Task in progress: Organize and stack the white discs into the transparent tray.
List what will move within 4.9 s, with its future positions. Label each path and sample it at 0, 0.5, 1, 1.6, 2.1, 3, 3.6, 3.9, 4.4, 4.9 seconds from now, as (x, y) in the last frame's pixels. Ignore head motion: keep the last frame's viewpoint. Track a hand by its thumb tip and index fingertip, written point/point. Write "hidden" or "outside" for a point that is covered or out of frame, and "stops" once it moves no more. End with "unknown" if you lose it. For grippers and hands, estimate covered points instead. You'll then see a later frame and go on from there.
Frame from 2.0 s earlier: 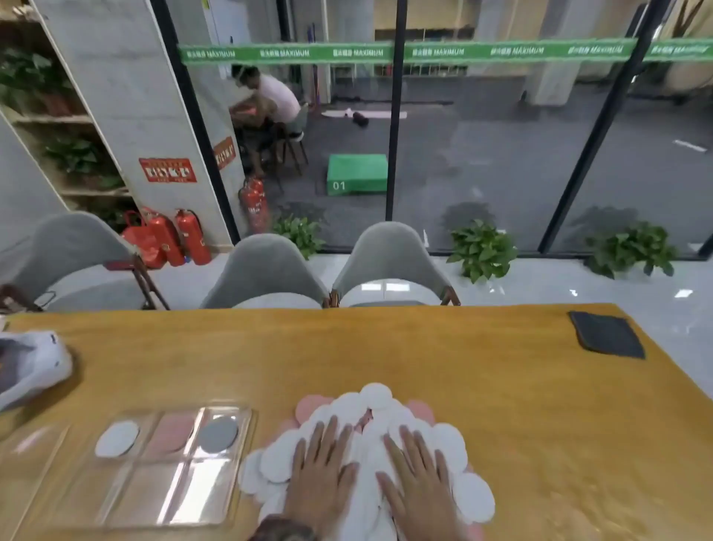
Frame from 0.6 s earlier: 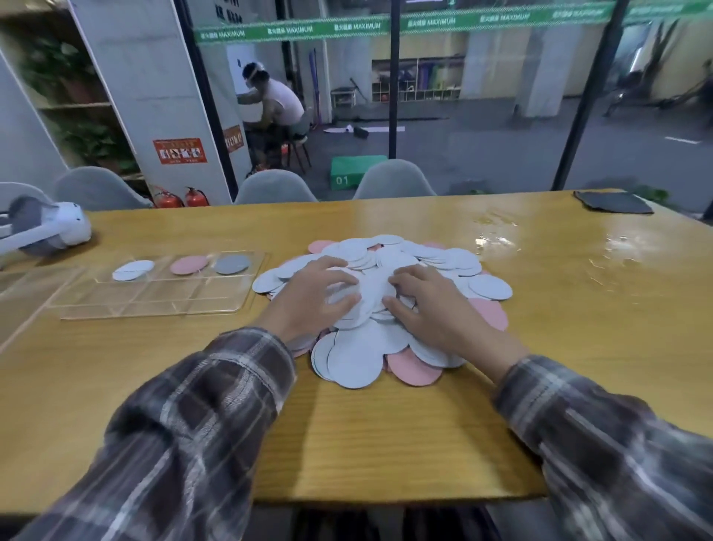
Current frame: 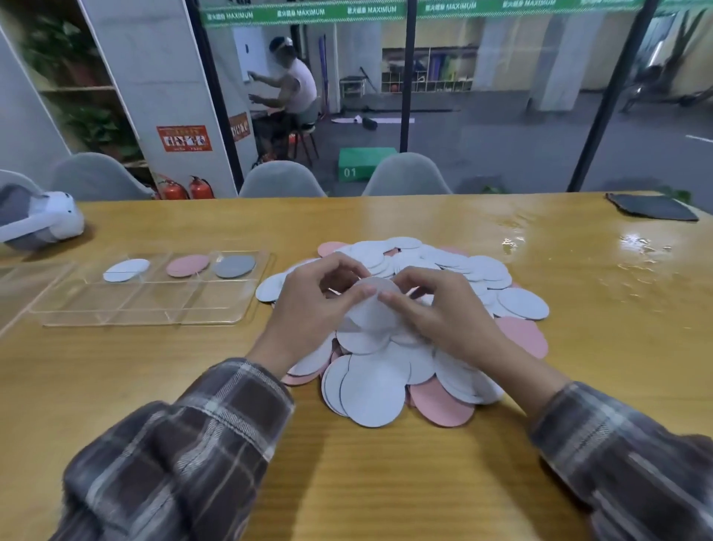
stack of white discs: (373, 303) (387, 289) (396, 300) (440, 282) (426, 286) (394, 305) (393, 308) (389, 311) (390, 310) (401, 303)
white disc: hidden hidden hidden hidden (342, 357) (341, 356) (364, 320) (369, 315) hidden hidden
left hand: (371, 288)/(366, 281) (360, 286)/(361, 283) (367, 304)/(369, 293) (403, 327)/(389, 289) (379, 294)/(379, 282) (348, 362)/(353, 328) (359, 321)/(353, 311) (355, 314)/(346, 291) (368, 312)/(356, 305) (373, 382)/(374, 356)
right hand: (381, 293)/(385, 299) (419, 260)/(405, 294) (396, 298)/(397, 275) (435, 280)/(438, 275) (435, 275)/(429, 279) (397, 300)/(397, 299) (393, 303)/(385, 298) (387, 313)/(380, 298) (392, 309)/(387, 300) (407, 299)/(399, 281)

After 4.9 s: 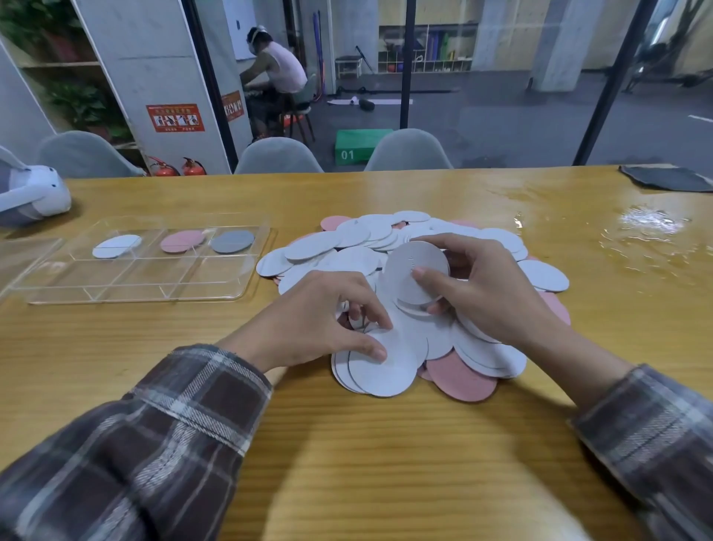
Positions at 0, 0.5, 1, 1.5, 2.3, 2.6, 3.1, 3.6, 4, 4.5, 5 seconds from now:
stack of white discs: (416, 273) (412, 276) (404, 279) (421, 269) (403, 284) (404, 284) (414, 278) (411, 278) (398, 290) (414, 276) (410, 276)
white disc: (383, 365) (392, 285) hidden hidden hidden hidden hidden hidden hidden hidden hidden
white disc: hidden (394, 344) (394, 344) (389, 341) (400, 285) hidden hidden hidden hidden hidden hidden
white disc: hidden (367, 362) (367, 362) (367, 362) (367, 362) (367, 362) (368, 363) (369, 354) (394, 294) hidden hidden
white disc: hidden hidden hidden hidden hidden hidden hidden (363, 367) (363, 367) (364, 363) (382, 303)
left hand: (389, 356)/(389, 329) (372, 282)/(360, 269) (382, 277)/(370, 265) (394, 350)/(391, 311) (378, 276)/(366, 273) (377, 281)/(368, 276) (381, 368)/(375, 332) (375, 336)/(370, 318) (377, 281)/(365, 275) (375, 355)/(361, 325) (368, 299)/(360, 299)
right hand: (423, 269)/(414, 250) (413, 262)/(400, 257) (408, 278)/(400, 263) (423, 265)/(417, 247) (404, 281)/(392, 264) (405, 283)/(393, 258) (415, 274)/(408, 261) (414, 274)/(401, 254) (402, 280)/(386, 269) (416, 274)/(411, 247) (415, 270)/(399, 256)

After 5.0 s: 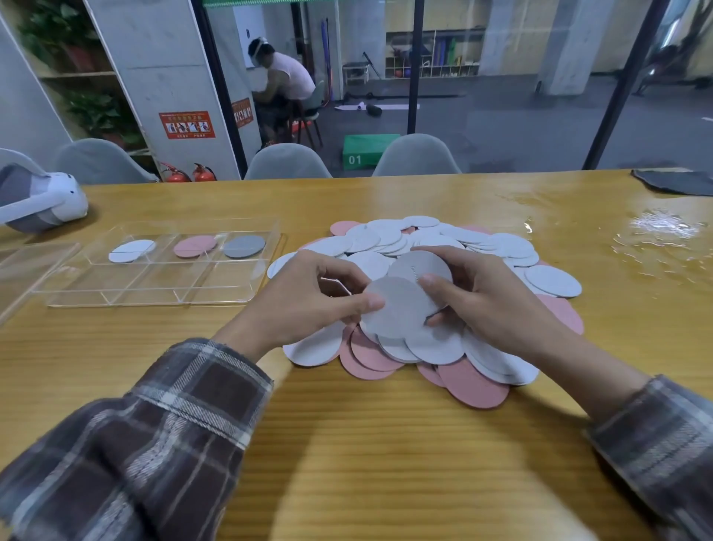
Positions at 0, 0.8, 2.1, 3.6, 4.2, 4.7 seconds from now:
white disc: (313, 341) (311, 340) (392, 289) hidden hidden hidden
white disc: hidden hidden hidden (351, 295) (392, 297) hidden
left hand: (379, 303)/(371, 303) (336, 328)/(332, 303) (380, 293)/(359, 266) (342, 297)/(343, 262) (372, 287)/(373, 271) (340, 277)/(335, 278)
right hand: (426, 275)/(410, 261) (415, 286)/(407, 255) (416, 280)/(407, 258) (421, 280)/(410, 254) (413, 277)/(395, 273) (410, 289)/(399, 267)

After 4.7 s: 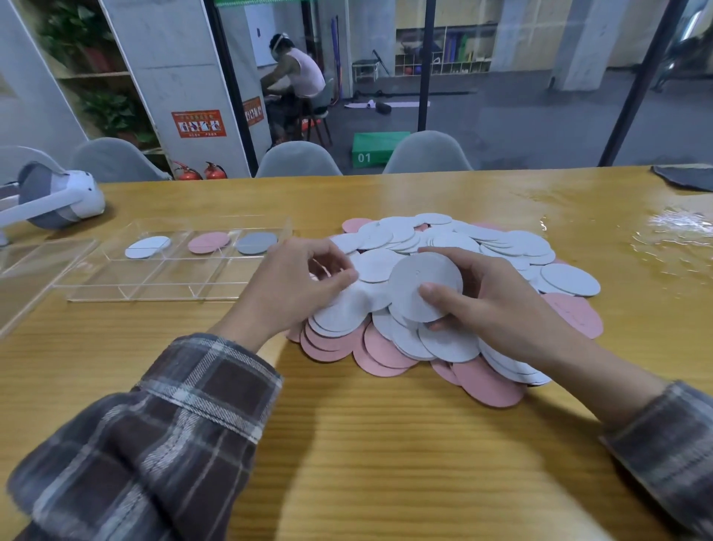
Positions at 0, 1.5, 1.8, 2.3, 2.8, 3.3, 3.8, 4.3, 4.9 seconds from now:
stack of white discs: (426, 287) (419, 292) (429, 282) (432, 280) (437, 279) (439, 277) (422, 289) (431, 282) (438, 276)
white disc: (341, 306) (417, 292) hidden hidden hidden hidden hidden hidden hidden
white disc: hidden hidden (345, 310) (346, 313) (377, 302) (382, 303) (419, 291) hidden hidden
left hand: (354, 273)/(348, 274) (397, 285)/(380, 280) (358, 303)/(346, 289) (355, 294)/(347, 286) (368, 277)/(364, 280) (372, 277)/(367, 282) (393, 280)/(380, 285) (359, 317)/(343, 292) (362, 287)/(354, 284)
right hand: (425, 286)/(414, 263) (415, 291)/(403, 275) (428, 281)/(419, 257) (433, 274)/(424, 249) (442, 264)/(425, 253) (444, 261)/(427, 252) (422, 283)/(407, 262) (429, 280)/(424, 245) (440, 273)/(432, 241)

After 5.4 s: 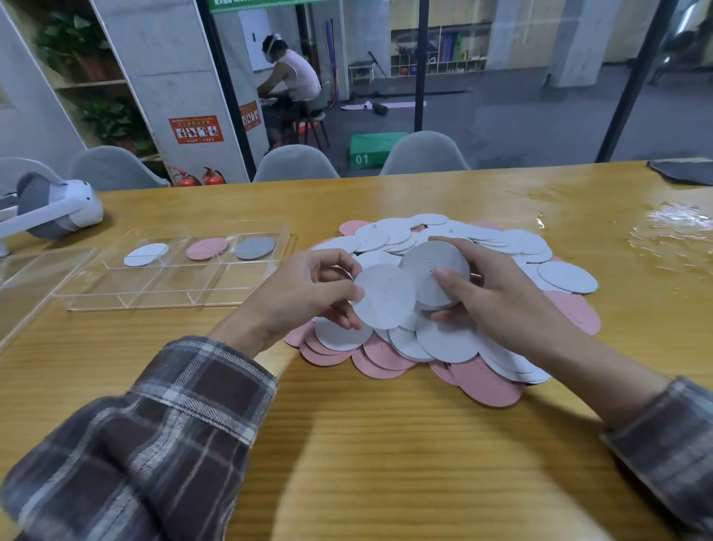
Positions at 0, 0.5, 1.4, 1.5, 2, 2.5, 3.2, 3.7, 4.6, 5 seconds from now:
stack of white discs: (435, 274) (426, 283) (429, 284) (428, 284) (430, 284) (426, 284) (421, 288) (438, 270) (429, 280) (437, 269)
white disc: (383, 297) (415, 287) hidden hidden hidden hidden hidden hidden hidden hidden
white disc: (342, 329) (342, 329) (342, 334) (340, 334) (379, 290) (410, 291) hidden hidden hidden hidden
white disc: hidden hidden hidden hidden hidden hidden hidden (331, 304) (414, 286) hidden
left hand: (355, 293)/(357, 287) (385, 282)/(376, 291) (352, 331)/(348, 304) (350, 335)/(349, 309) (360, 292)/(362, 281) (388, 290)/(374, 289) (390, 282)/(369, 293) (343, 294)/(327, 284) (393, 282)/(378, 281) (364, 271)/(364, 269)
right hand: (438, 266)/(424, 246) (421, 279)/(414, 257) (428, 278)/(419, 248) (427, 279)/(418, 250) (431, 271)/(418, 245) (426, 261)/(410, 253) (420, 289)/(413, 248) (437, 264)/(428, 232) (431, 261)/(415, 243) (439, 261)/(428, 230)

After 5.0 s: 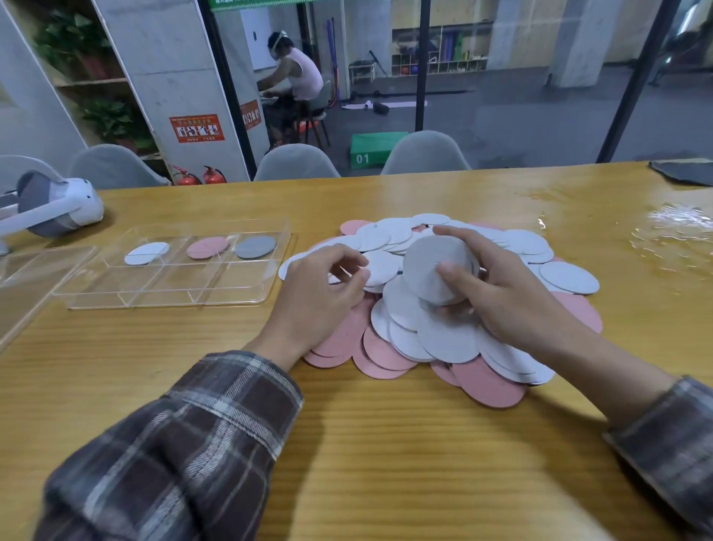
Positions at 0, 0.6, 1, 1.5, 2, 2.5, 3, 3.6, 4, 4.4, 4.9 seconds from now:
stack of white discs: (439, 269) (443, 267) (441, 269) (443, 271) (431, 280) (464, 258) (500, 250) (486, 255) (467, 268) (466, 273) (487, 256)
white disc: (375, 268) (373, 272) (363, 276) (411, 278) (428, 281) hidden hidden hidden hidden hidden hidden
white disc: hidden hidden hidden hidden hidden hidden (433, 275) (421, 273) (447, 280) hidden hidden
left hand: (365, 270)/(365, 269) (370, 285)/(367, 287) (349, 265)/(353, 247) (388, 285)/(388, 259) (405, 287)/(392, 270) (410, 300)/(404, 292) (443, 284)/(425, 270) (416, 254)/(414, 244) (447, 273)/(416, 264) (437, 270)/(438, 258) (450, 300)/(434, 281)
right hand: (441, 261)/(430, 230) (448, 259)/(435, 228) (446, 262)/(435, 228) (441, 263)/(428, 232) (428, 270)/(420, 236) (465, 252)/(460, 220) (497, 244)/(495, 208) (487, 250)/(485, 221) (473, 255)/(450, 231) (459, 277)/(449, 233) (486, 255)/(483, 216)

